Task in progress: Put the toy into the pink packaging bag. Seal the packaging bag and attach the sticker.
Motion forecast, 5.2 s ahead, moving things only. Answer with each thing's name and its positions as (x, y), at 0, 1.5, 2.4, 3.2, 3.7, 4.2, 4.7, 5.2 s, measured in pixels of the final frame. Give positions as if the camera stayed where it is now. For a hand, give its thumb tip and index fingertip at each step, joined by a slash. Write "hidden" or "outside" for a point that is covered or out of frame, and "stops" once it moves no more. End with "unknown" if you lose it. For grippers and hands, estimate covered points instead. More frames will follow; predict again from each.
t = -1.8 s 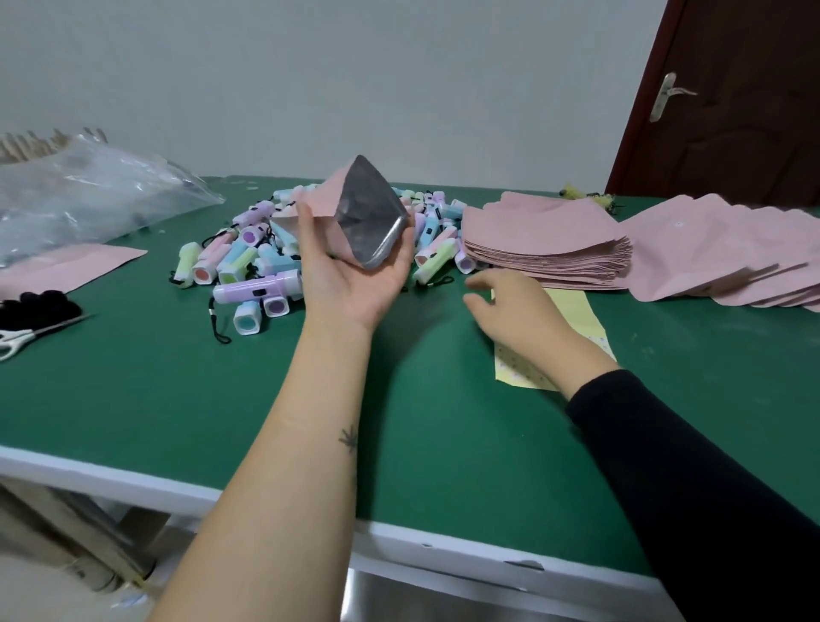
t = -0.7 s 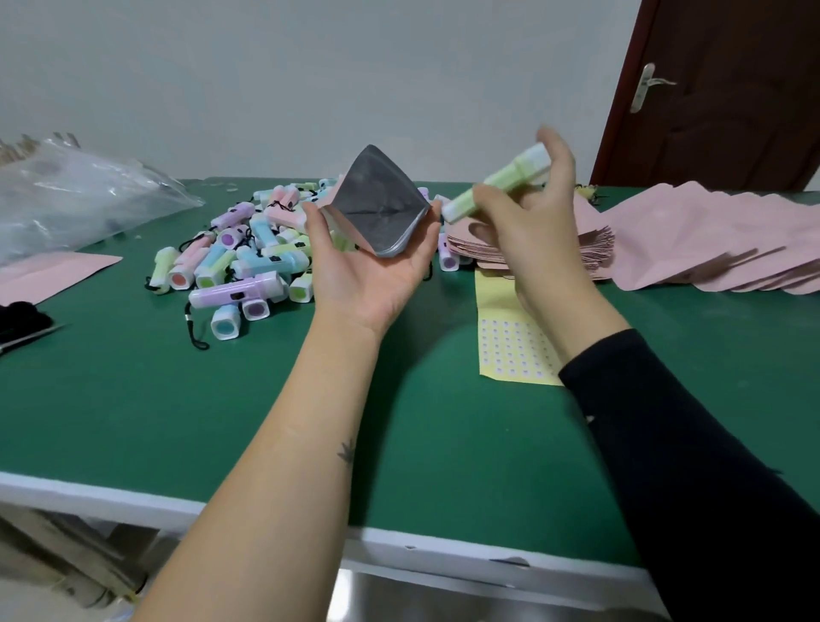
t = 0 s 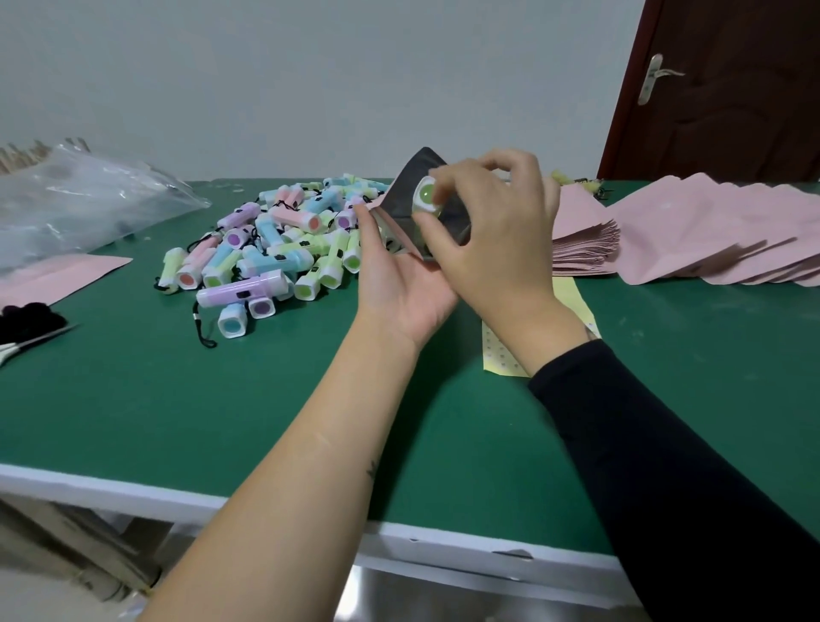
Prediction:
pink zip pouch: (407, 205) (431, 239) (443, 290) (454, 295) (447, 291) (447, 295) (455, 227) (454, 209)
left hand: (370, 190)/(457, 191) (400, 206)/(405, 217) (430, 238)/(425, 249) (440, 257)/(433, 250) (446, 244)/(436, 252) (444, 248)/(430, 252) (440, 248)/(434, 252) (452, 266)/(441, 256)
right hand: (428, 203)/(437, 190) (480, 216)/(472, 229) (445, 251)/(454, 247) (450, 249)/(460, 244) (442, 256)/(436, 262) (444, 258)/(452, 251) (462, 244)/(469, 238) (469, 254)/(472, 236)

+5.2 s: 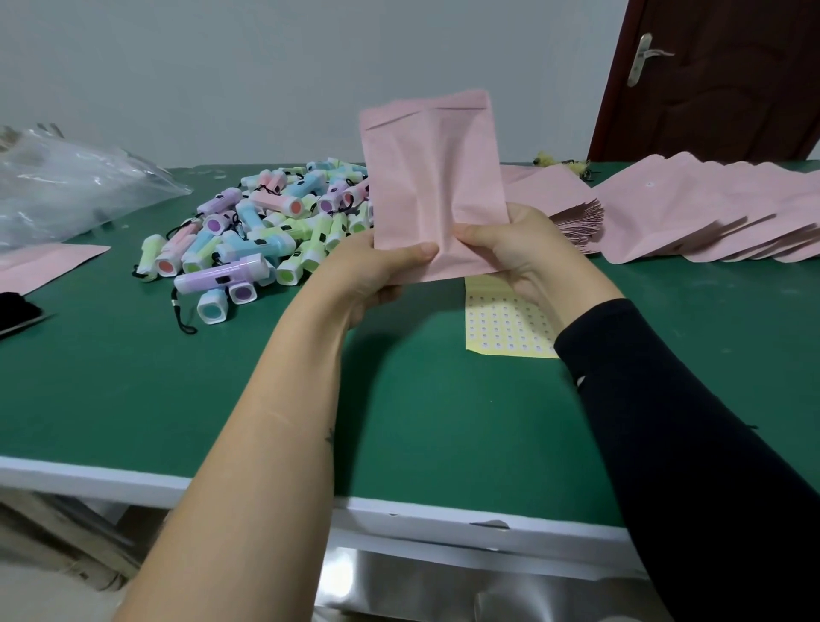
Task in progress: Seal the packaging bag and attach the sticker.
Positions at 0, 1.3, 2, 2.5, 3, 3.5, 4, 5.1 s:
pink zip pouch: (434, 189) (431, 266) (431, 270) (427, 275) (441, 281) (454, 283) (456, 291) (448, 307)
left hand: (433, 247)/(423, 237) (429, 245)/(423, 242) (423, 249)/(413, 231) (410, 236)/(397, 217) (384, 221)/(374, 206) (385, 233)/(379, 232) (408, 241)/(397, 246) (428, 237)/(421, 242)
right hand: (450, 234)/(454, 216) (432, 250)/(439, 248) (429, 259)/(432, 253) (419, 259)/(419, 254) (436, 267)/(445, 254) (451, 268)/(469, 256) (451, 277)/(468, 273) (441, 292)/(443, 286)

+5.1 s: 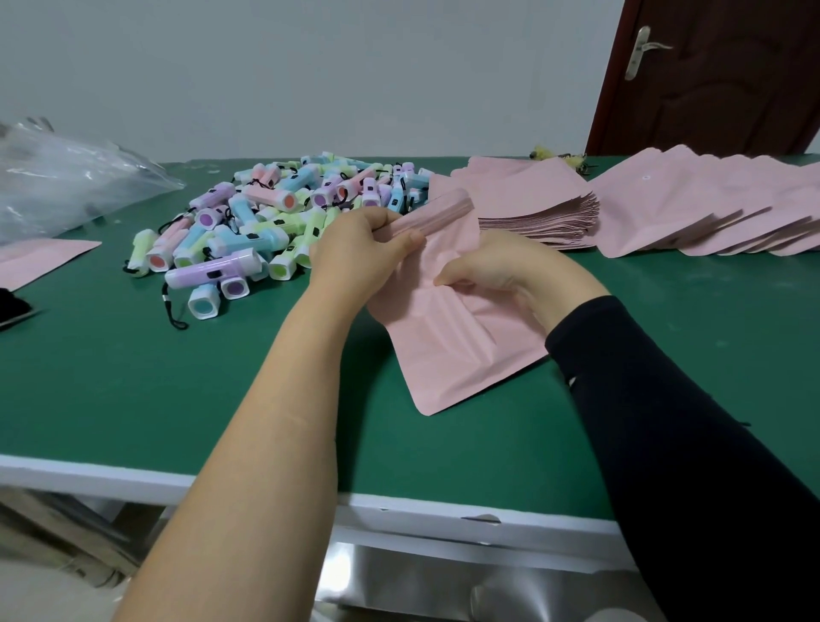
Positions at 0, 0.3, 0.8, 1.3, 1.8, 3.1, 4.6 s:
pink zip pouch: (442, 301) (436, 308) (429, 317) (427, 320) (428, 315) (453, 283) (380, 179)
left hand: (422, 231)/(414, 236) (418, 230)/(414, 240) (435, 220)/(422, 233) (423, 214)/(428, 220) (426, 213)/(415, 232) (387, 222)/(384, 242) (366, 169)/(372, 166)
right hand: (435, 286)/(437, 280) (428, 292)/(432, 288) (424, 296)/(429, 295) (417, 298)/(424, 287) (422, 293)/(426, 284) (441, 269)/(448, 262) (471, 152)/(444, 169)

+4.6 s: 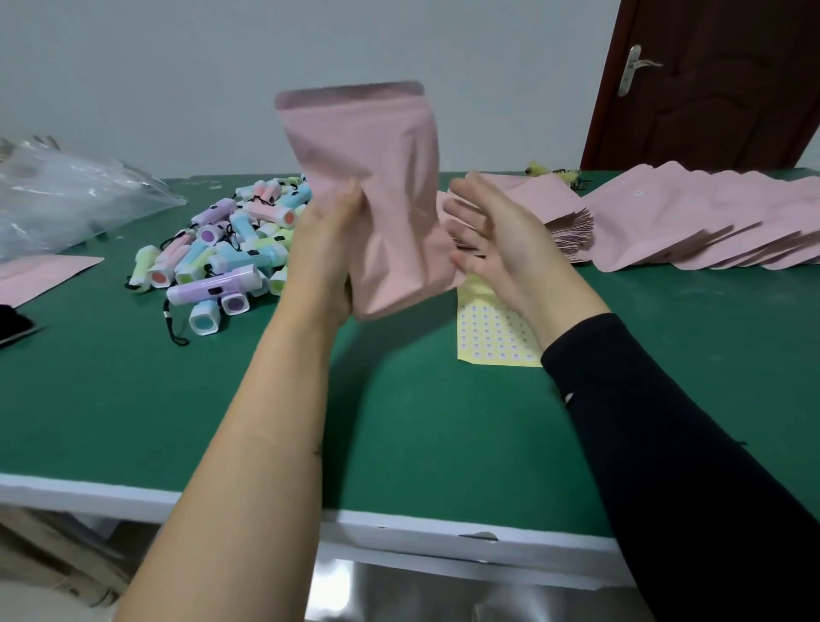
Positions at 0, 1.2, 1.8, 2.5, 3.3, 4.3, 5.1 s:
pink zip pouch: (378, 199) (364, 294) (364, 294) (364, 294) (364, 294) (395, 245) (418, 236)
yellow sticker sheet: (496, 321) (541, 313) (535, 318) (539, 317) (535, 322) (534, 331) (534, 331)
small round sticker: hidden hidden hidden hidden (509, 264) (498, 266) (457, 214)
left hand: (365, 189)/(371, 185) (506, 324)/(494, 286) (499, 311)/(485, 299) (493, 292)/(477, 307) (513, 318)/(487, 292) (337, 219)/(350, 223) (353, 204)/(365, 212)
right hand: (467, 172)/(441, 189) (585, 312)/(548, 284) (498, 286)/(504, 298) (491, 282)/(492, 283) (518, 256)/(513, 254) (506, 264)/(507, 259) (465, 220)/(457, 214)

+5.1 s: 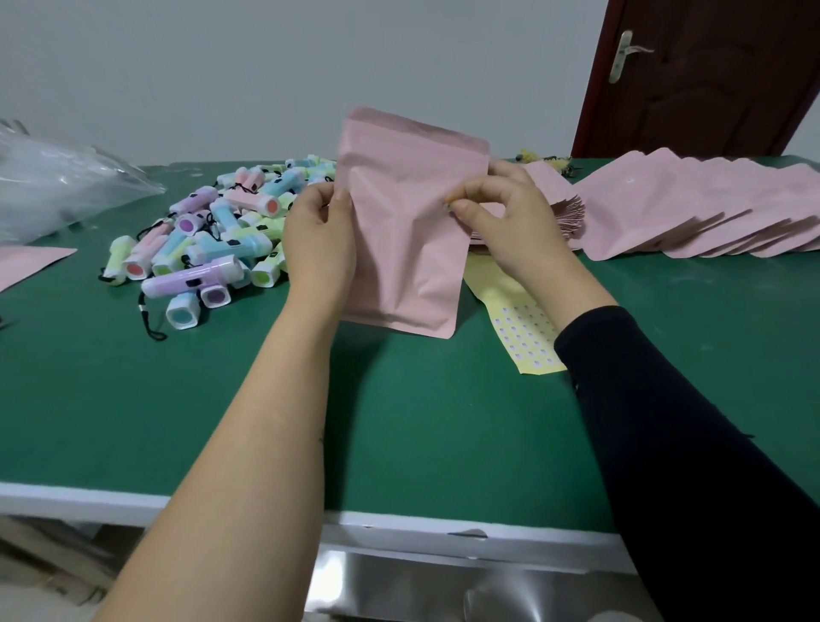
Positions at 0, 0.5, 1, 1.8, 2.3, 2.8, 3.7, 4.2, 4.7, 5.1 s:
pink zip pouch: (405, 224) (408, 227) (404, 216) (431, 243) (438, 272) (442, 300) (460, 251) (415, 202) (414, 206) (411, 196)
small round sticker: (446, 201) (446, 196) (441, 187) (460, 197) (460, 223) (460, 248) (433, 190) (417, 156) (414, 163) (414, 150)
left hand: (337, 191)/(350, 200) (345, 190)/(361, 198) (345, 191)/(360, 201) (389, 194)/(394, 200) (410, 232)/(412, 226) (396, 225)/(396, 212) (443, 250)/(438, 241) (412, 230)/(412, 223) (429, 239)/(436, 239) (425, 226)/(435, 227)
right hand: (454, 208)/(445, 202) (455, 202)/(447, 190) (454, 198)/(435, 180) (458, 198)/(457, 209) (463, 194)/(452, 205) (468, 215)/(459, 235) (471, 220)/(474, 225) (468, 227)/(461, 230) (458, 237)/(469, 240) (449, 235)/(452, 234)

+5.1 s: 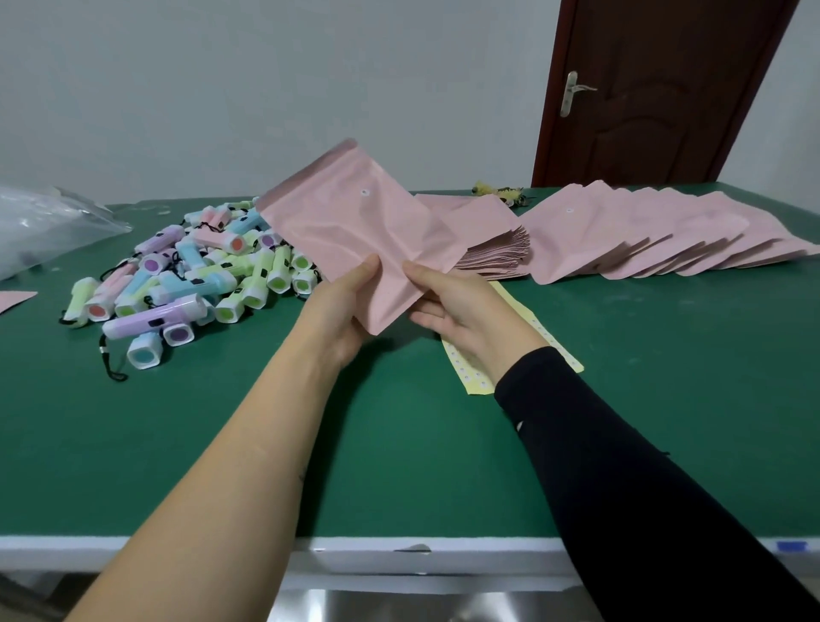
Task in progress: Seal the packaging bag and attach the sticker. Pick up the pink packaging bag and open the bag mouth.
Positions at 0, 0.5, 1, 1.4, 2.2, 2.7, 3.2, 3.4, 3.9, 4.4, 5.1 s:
pink zip pouch: (363, 235) (478, 188) (562, 210) (565, 220) stops
pink zip pouch: (471, 219) (471, 219) (471, 219) (471, 219) (440, 200) (362, 140) (297, 219) (326, 239) (323, 220) (332, 222) (332, 234)
left hand: (379, 260)/(390, 260) (365, 253)/(375, 246) (428, 285)/(441, 277) (434, 290)/(448, 282) (428, 284)/(436, 274) (416, 269)/(412, 261) (327, 245)/(319, 233) (340, 253)/(306, 218) (413, 244)/(396, 237) (400, 242)/(394, 236) (395, 242)/(400, 252)
right hand: (402, 267)/(405, 266) (514, 220)/(516, 218) (578, 218)/(571, 229) (584, 228)/(583, 246) (469, 254)/(456, 257) (451, 186)/(455, 193) (414, 234)/(408, 230) (419, 229)/(407, 224) (407, 235)/(386, 216) (402, 248)/(385, 224) (421, 247)/(407, 257)

